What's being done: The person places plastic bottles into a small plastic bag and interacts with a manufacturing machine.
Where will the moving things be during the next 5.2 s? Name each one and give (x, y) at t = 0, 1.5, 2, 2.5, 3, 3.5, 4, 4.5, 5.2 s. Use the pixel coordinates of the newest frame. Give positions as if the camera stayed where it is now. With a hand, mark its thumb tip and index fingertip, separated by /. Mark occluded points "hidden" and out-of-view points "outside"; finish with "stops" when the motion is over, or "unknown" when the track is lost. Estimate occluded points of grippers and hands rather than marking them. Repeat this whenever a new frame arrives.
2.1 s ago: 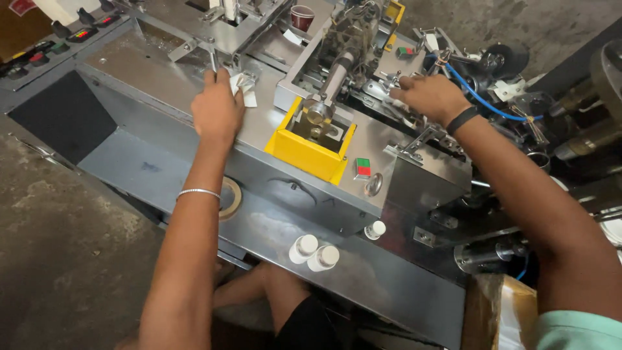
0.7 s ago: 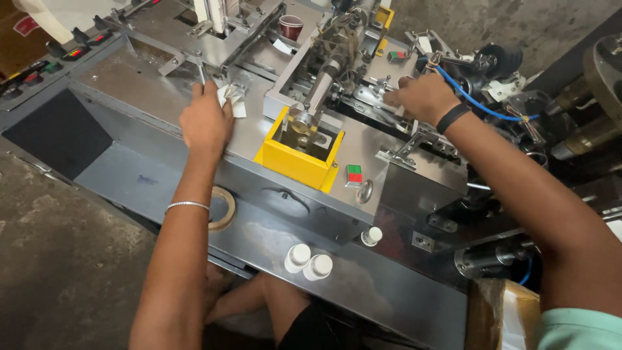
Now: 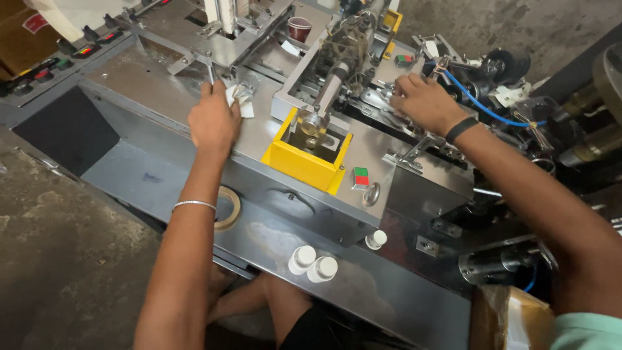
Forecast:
crumpled white paper: (240, 99) (242, 100) (242, 99) (228, 162) (274, 340) outside outside outside outside
small white paper scrap: hidden (400, 183) (381, 193) (381, 197) (381, 196) (383, 322) hidden hidden hidden
left hand: (236, 102)/(221, 91) (238, 99)/(223, 89) (235, 100)/(223, 89) (211, 156)/(217, 143) (264, 329)/(271, 313) outside/(294, 347) outside/(283, 335) outside outside/(292, 340)
right hand: (402, 108)/(397, 105) (387, 183)/(388, 168) (355, 205)/(366, 173) (354, 202)/(366, 172) (353, 200)/(367, 176) (397, 262)/(378, 256) outside/(279, 340) outside/(277, 348) outside

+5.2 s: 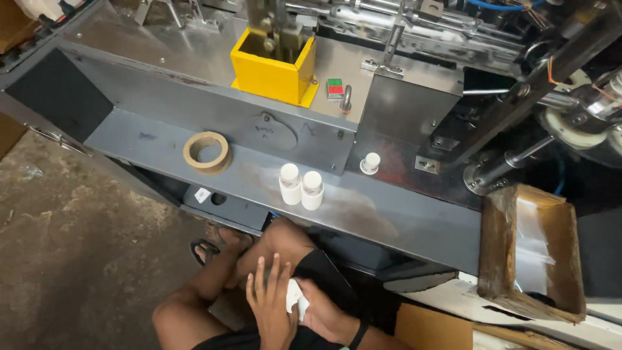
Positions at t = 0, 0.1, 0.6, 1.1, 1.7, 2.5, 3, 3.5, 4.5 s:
crumpled white paper: (295, 298) (297, 299) (319, 278) (313, 274) (328, 279) outside hidden hidden hidden
left hand: (297, 299)/(286, 262) (295, 296)/(286, 261) (322, 300)/(300, 262) (240, 198)/(248, 195) (237, 183)/(236, 181) (288, 144)/(293, 142) unknown
right hand: (298, 284)/(279, 283) (299, 281)/(281, 280) (312, 265)/(303, 267) (307, 264)/(300, 266) (324, 271)/(316, 268) outside outside outside outside

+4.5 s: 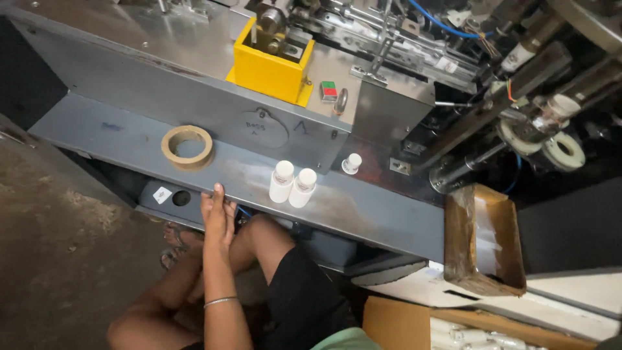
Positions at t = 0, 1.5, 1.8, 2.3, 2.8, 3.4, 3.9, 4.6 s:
small clear plastic bag: hidden hidden (493, 215) (499, 207) (276, 251) (282, 283) (267, 293) (295, 278)
left hand: (219, 187)/(216, 177) (211, 197)/(212, 195) (217, 195)/(219, 191) (217, 200)/(217, 203) (306, 270)/(305, 274) (245, 290)/(256, 280) (261, 297)/(249, 316) (298, 300)/(303, 298)
right hand: (565, 90)/(585, 61) (484, 199)/(487, 190) (488, 203)/(495, 201) (517, 192)/(518, 194) (320, 246)/(315, 243) (310, 267)/(305, 261) (289, 290)/(289, 278) (304, 308)/(304, 304)

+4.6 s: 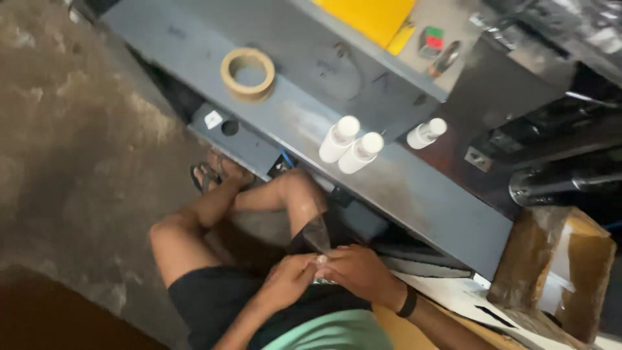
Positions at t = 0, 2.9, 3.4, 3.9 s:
small clear plastic bag: (319, 245) (222, 120) hidden hidden
left hand: (317, 265)/(322, 264) (230, 153)/(221, 146) (237, 147)/(235, 142) (313, 252)/(313, 249)

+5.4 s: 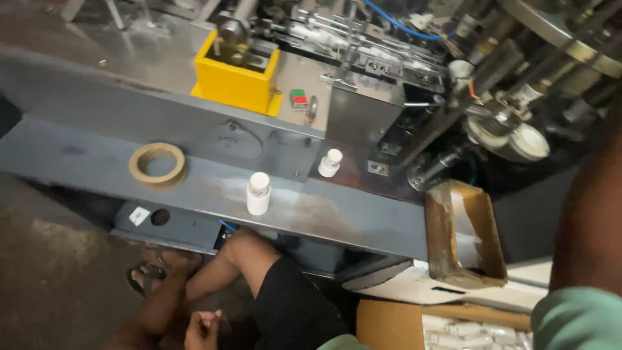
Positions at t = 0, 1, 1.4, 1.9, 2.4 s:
small clear plastic bag: hidden (208, 320) (209, 323) (212, 325) (233, 318)
white stack of paper cups: (330, 162) (323, 192) (288, 204) stops
left hand: (218, 314)/(212, 319) (218, 313)/(213, 318) (213, 317)/(215, 318) (215, 319)/(214, 318) (227, 310)/(230, 311)
right hand: (500, 71)/(521, 28) (312, 201)/(321, 180) (275, 220)/(290, 183) (275, 244)/(294, 218) (226, 331)/(223, 302)

